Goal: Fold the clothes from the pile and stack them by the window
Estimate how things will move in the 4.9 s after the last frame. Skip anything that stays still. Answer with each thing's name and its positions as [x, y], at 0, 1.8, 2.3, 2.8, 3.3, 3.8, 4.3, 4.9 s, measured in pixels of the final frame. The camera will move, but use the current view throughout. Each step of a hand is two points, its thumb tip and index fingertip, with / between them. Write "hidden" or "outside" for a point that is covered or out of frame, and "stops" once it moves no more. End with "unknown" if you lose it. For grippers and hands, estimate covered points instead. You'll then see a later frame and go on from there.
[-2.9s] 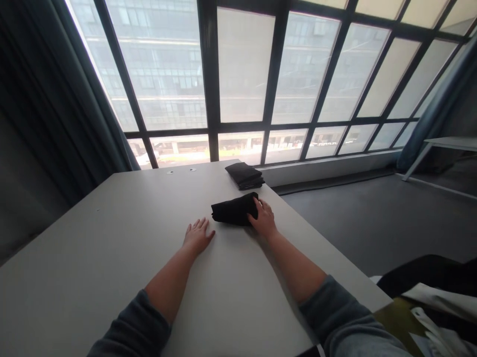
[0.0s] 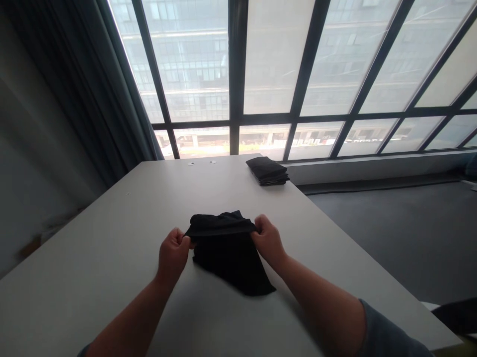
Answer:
black pants: [227, 248] [125, 198] [102, 221] [130, 233] [167, 248] [144, 200] [112, 205] [103, 214]
left hand: [189, 239]/[184, 247] [100, 222]/[93, 228] [73, 244]/[64, 256] unknown
right hand: [250, 231]/[253, 230] [261, 216]/[256, 219] [253, 222]/[251, 225] [249, 223]/[249, 226] [249, 226]/[249, 229] [247, 220]/[249, 224] [246, 223]/[249, 227] [245, 227]/[246, 230]

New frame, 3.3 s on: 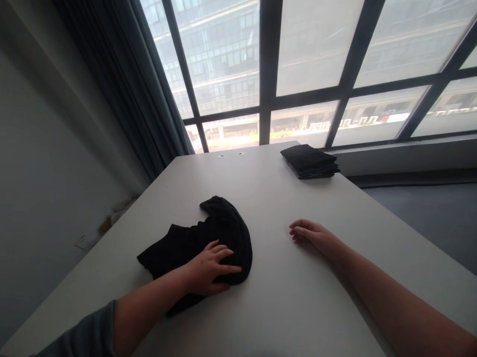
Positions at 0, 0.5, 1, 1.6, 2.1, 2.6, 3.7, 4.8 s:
black pants: [205, 243] [181, 194] [156, 197] [150, 206] [145, 213] stops
black pants with small logo: [307, 157] [307, 157] [307, 157] [307, 157] [307, 157] hidden [257, 239] [258, 250]
left hand: [225, 286]/[240, 269] [200, 187]/[196, 186] [170, 192]/[161, 192] [157, 222]/[160, 217] [205, 238]/[200, 226] [216, 240]/[220, 227] [234, 227]/[229, 220] [221, 238]/[220, 236]
right hand: [292, 228]/[291, 230] [290, 221]/[291, 225] [288, 224]/[290, 228] [286, 228]/[286, 231] [303, 175]/[302, 170] unknown

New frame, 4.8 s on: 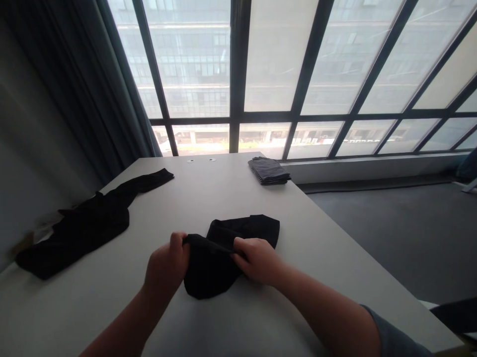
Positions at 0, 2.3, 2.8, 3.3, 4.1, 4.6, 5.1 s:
black pants with small logo: [224, 252] hidden [105, 209] [101, 214] [94, 221] stops
gray pants with white drawstring: [268, 169] [268, 169] [268, 169] [268, 169] [268, 169] [271, 154] [234, 241]
right hand: [235, 257]/[240, 259] [270, 244]/[260, 241] [266, 235]/[259, 234] [255, 207]/[251, 203] [264, 186]/[265, 178] [279, 145]/[279, 128] [255, 231]/[248, 216]

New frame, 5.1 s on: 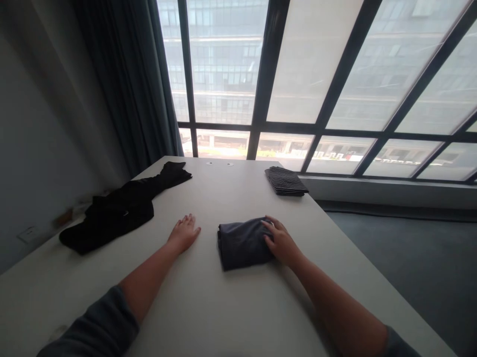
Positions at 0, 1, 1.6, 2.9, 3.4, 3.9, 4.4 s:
gray pants with white drawstring: [244, 243] [265, 272] [252, 284] [251, 281] [249, 280] [253, 276] [249, 281]
left hand: [198, 230]/[195, 219] [236, 247]/[238, 247] [237, 250]/[243, 244] [238, 239]/[231, 236] [236, 247]/[246, 235] [231, 231]/[232, 233] [237, 241]/[239, 243]
right hand: [266, 237]/[260, 222] [276, 229]/[269, 232] [265, 269]/[263, 265] [285, 235]/[277, 229] [273, 247]/[259, 243] [284, 237]/[290, 246] [267, 244]/[272, 222]

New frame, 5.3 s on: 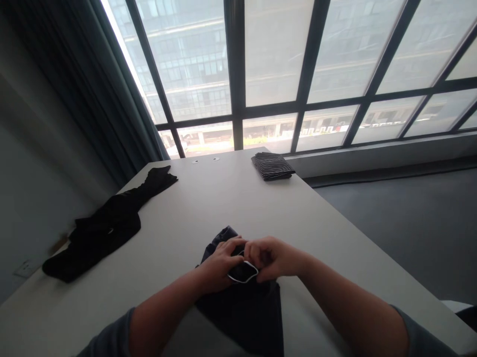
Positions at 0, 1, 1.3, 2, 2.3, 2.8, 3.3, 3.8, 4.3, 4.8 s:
gray pants with white drawstring: [242, 290] [153, 207] [140, 195] [136, 197] stops
black and white striped pants: [272, 166] [272, 166] [272, 166] [272, 166] [272, 166] [267, 166] [261, 178] [246, 228] [224, 236] [213, 226]
right hand: [259, 282]/[262, 265] [256, 223]/[254, 226] [256, 222]/[254, 225] [259, 192]/[260, 185] [263, 184]/[266, 177] [261, 182]/[263, 174] [264, 184]/[264, 169] [264, 217]/[260, 212] [227, 297]/[216, 278] [233, 249]/[227, 238]

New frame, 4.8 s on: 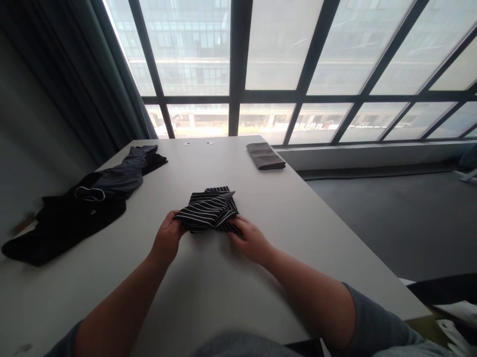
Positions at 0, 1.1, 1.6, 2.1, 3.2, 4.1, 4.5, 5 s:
black and white striped pants: [209, 210] [200, 222] [236, 217] [243, 226] [248, 220] stops
left hand: [184, 215]/[186, 215] [162, 218]/[166, 213] [155, 207]/[154, 206] [172, 215]/[167, 215] [170, 213]/[164, 209] [162, 209]/[162, 213] [167, 219]/[162, 221] [152, 215]/[155, 212]
right hand: [229, 234]/[223, 222] [278, 200]/[270, 195] [319, 189]/[318, 184] [327, 190]/[327, 189] [195, 235]/[202, 225] [215, 211]/[222, 218] [225, 220]/[223, 217] [216, 218]/[211, 215]

